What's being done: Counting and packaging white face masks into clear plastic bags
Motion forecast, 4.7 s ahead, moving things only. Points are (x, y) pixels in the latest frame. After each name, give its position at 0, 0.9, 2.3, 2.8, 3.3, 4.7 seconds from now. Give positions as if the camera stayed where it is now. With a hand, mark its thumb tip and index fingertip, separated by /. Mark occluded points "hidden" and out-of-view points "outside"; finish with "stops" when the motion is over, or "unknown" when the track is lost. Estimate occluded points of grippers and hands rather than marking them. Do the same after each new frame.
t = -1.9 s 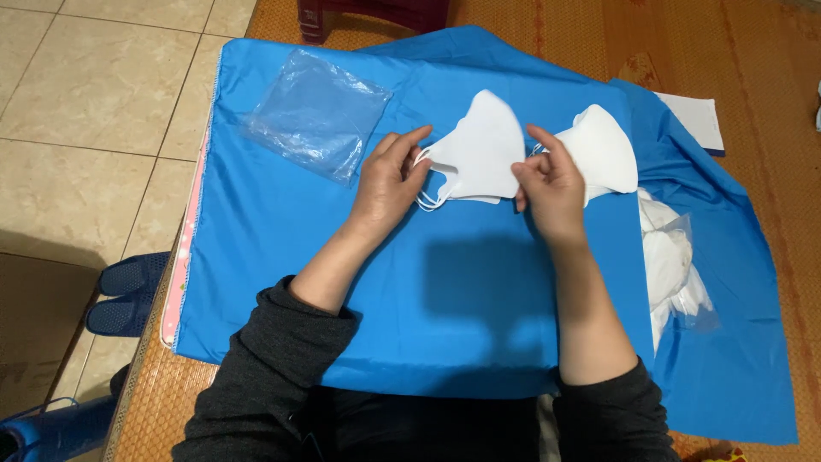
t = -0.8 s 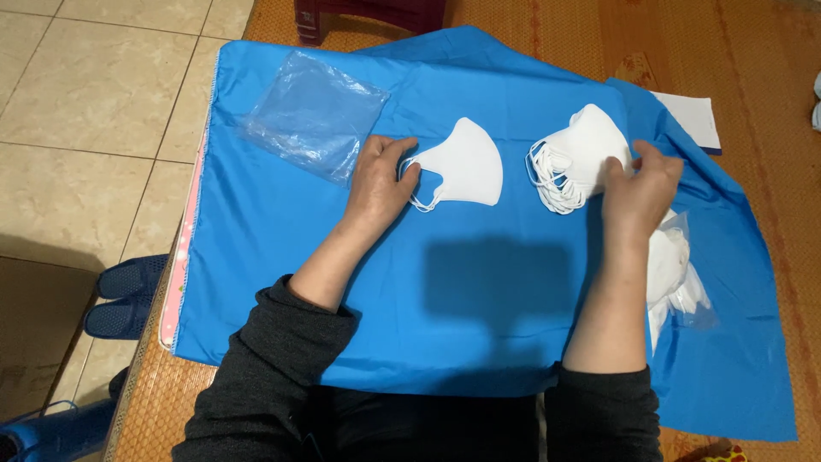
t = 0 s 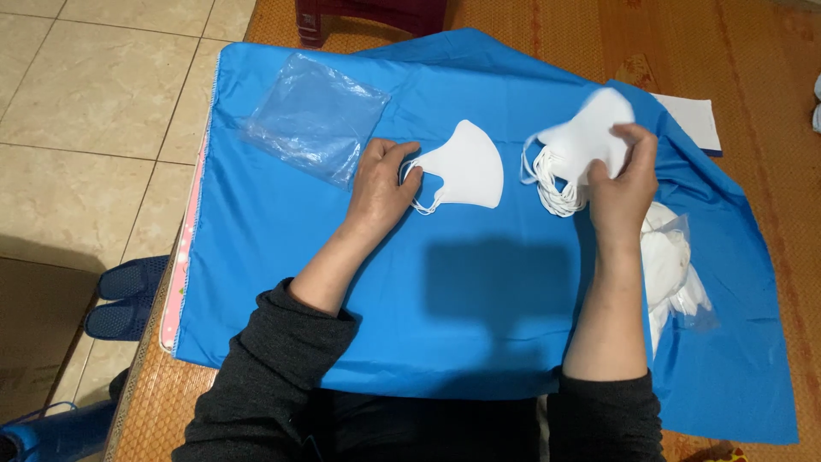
white face mask: (593, 136) (472, 160) (469, 169) (469, 169) (469, 169) hidden
white face mask: hidden (598, 154) (593, 147) (592, 146) (534, 148) (469, 167)
left hand: (416, 170)/(415, 147) (417, 166)/(423, 139) (415, 166)/(412, 134) (415, 167)/(414, 134) (464, 194)/(445, 127) (411, 173)/(412, 150)
right hand: (599, 166)/(619, 129) (502, 175)/(503, 146) (601, 167)/(625, 159) (612, 174)/(612, 170) (555, 160)/(563, 159) (507, 171)/(515, 149)

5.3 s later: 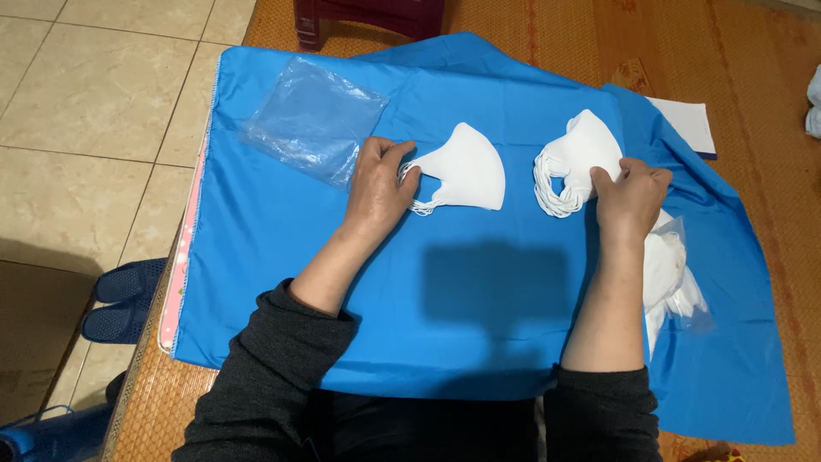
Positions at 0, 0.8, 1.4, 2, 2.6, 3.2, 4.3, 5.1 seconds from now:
white face mask: (591, 150) (587, 147) (495, 151) (469, 164) (470, 169) (470, 169) hidden hidden
white face mask: hidden hidden (594, 154) (594, 154) (594, 154) (594, 154) (487, 162) (470, 167)
left hand: (414, 170)/(410, 147) (415, 173)/(414, 148) (447, 183)/(450, 147) (411, 170)/(417, 144) (416, 176)/(412, 149) (416, 170)/(411, 141) (452, 183)/(453, 139) (414, 171)/(419, 148)
right hand: (593, 173)/(623, 167) (596, 168)/(607, 168) (508, 172)/(520, 159) (494, 181)/(490, 158) (547, 158)/(544, 150) (597, 173)/(621, 168) (513, 173)/(526, 172) (492, 183)/(492, 167)

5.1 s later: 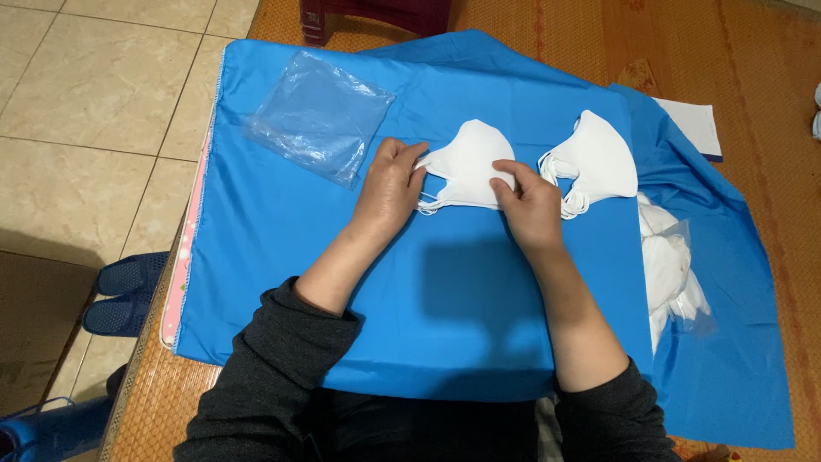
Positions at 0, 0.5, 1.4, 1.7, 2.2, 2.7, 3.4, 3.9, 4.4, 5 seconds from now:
white face mask: (600, 157) (600, 157) (596, 146) (597, 146) (597, 146) (555, 138) (476, 164) stops
left hand: (419, 168)/(424, 145) (416, 178)/(417, 152) (424, 169)/(417, 140) (424, 171)/(418, 140) (424, 170)/(419, 141) (467, 187)/(449, 123) (420, 170)/(423, 139) (419, 180)/(417, 154) (423, 172)/(415, 140) (424, 169)/(416, 140)
right hand: (497, 181)/(497, 165) (513, 176)/(521, 157) (612, 177)/(625, 172) (613, 177)/(638, 149) (629, 162)/(625, 166) (588, 151)/(589, 145) (508, 182)/(520, 140) (501, 185)/(499, 163) (616, 173)/(639, 155) (609, 178)/(613, 173)

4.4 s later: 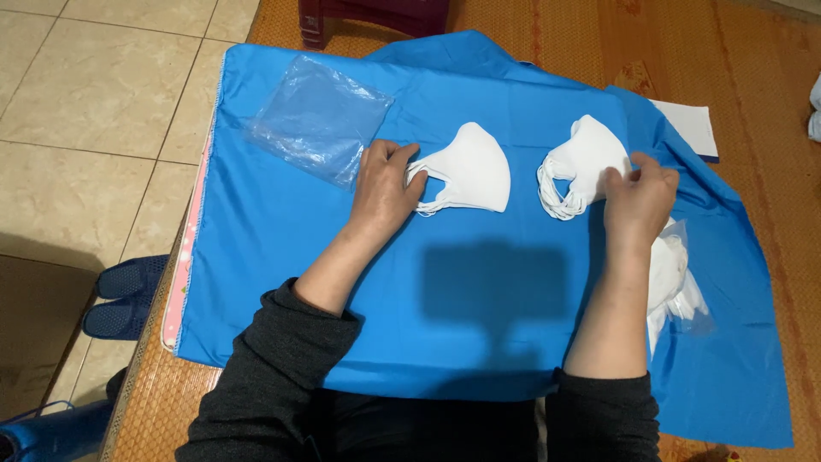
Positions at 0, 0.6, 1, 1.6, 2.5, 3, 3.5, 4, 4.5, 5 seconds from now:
white face mask: (593, 154) (593, 151) (590, 151) (499, 148) (473, 164) stops
white face mask: hidden hidden hidden (595, 157) (595, 157) (595, 157) (595, 157) (595, 157) (591, 152) (549, 141)
left hand: (422, 174)/(413, 143) (422, 171)/(414, 142) (427, 171)/(424, 140) (451, 177)/(458, 151) (416, 170)/(424, 148) (415, 183)/(414, 156) (420, 177)/(411, 148) (421, 175)/(414, 149) (420, 175)/(414, 149) (471, 195)/(451, 132)
right hand: (613, 174)/(636, 156) (606, 179)/(610, 174) (615, 172)/(614, 167) (514, 173)/(528, 168) (502, 179)/(499, 161) (503, 183)/(499, 167) (598, 178)/(625, 165) (599, 177)/(621, 175) (609, 178)/(612, 180) (576, 159)/(581, 163)

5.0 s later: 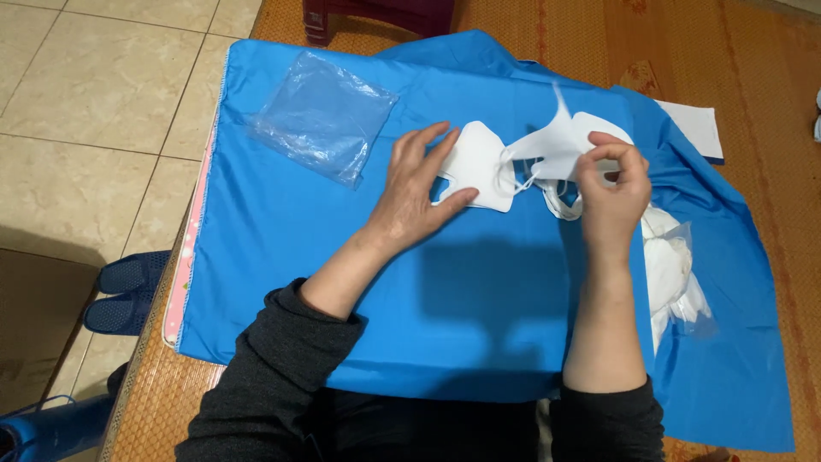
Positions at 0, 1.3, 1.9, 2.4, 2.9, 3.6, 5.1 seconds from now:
white face mask: (557, 141) (478, 158) (477, 167) (481, 171) (481, 171) (481, 171) hidden
white face mask: (599, 130) (599, 130) (599, 130) (599, 130) (593, 145) (564, 131) (480, 164)
left hand: (476, 195)/(456, 131) (425, 165)/(431, 134) (421, 180)/(422, 152) (429, 177)/(420, 148) (430, 176)/(423, 147) (462, 173)/(439, 114) (424, 163)/(433, 146)
right hand: (582, 160)/(587, 163) (509, 175)/(508, 158) (509, 187)/(503, 170) (614, 165)/(633, 147) (600, 176)/(636, 153) (581, 159)/(585, 157) (512, 189)/(507, 158)

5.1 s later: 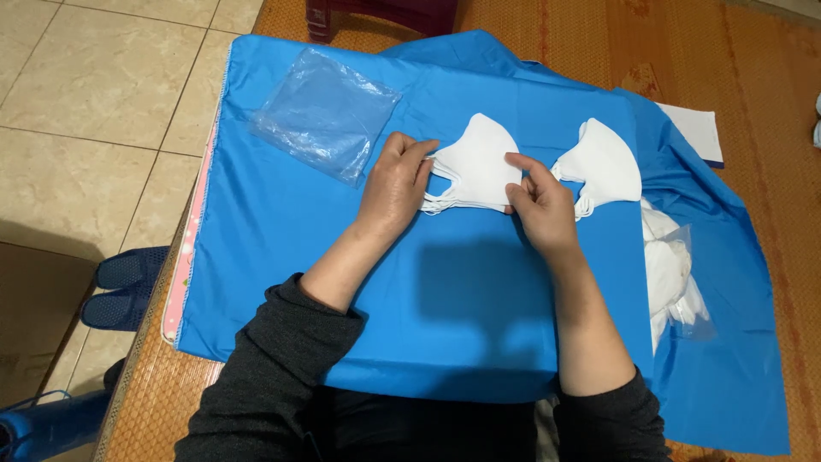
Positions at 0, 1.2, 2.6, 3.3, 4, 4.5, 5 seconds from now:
white face mask: (605, 162) (605, 162) (603, 155) (564, 144) (492, 157) (482, 165) (485, 166)
left hand: (426, 160)/(435, 143) (430, 184)/(427, 152) (428, 176)/(425, 147) (472, 188)/(458, 129) (436, 167)/(437, 130) (422, 179)/(423, 150) (429, 171)/(423, 142)
right hand: (514, 188)/(509, 157) (597, 166)/(607, 147) (615, 187)/(631, 170) (603, 158)/(614, 145) (525, 174)/(526, 154) (511, 186)/(506, 172) (614, 164)/(621, 151)

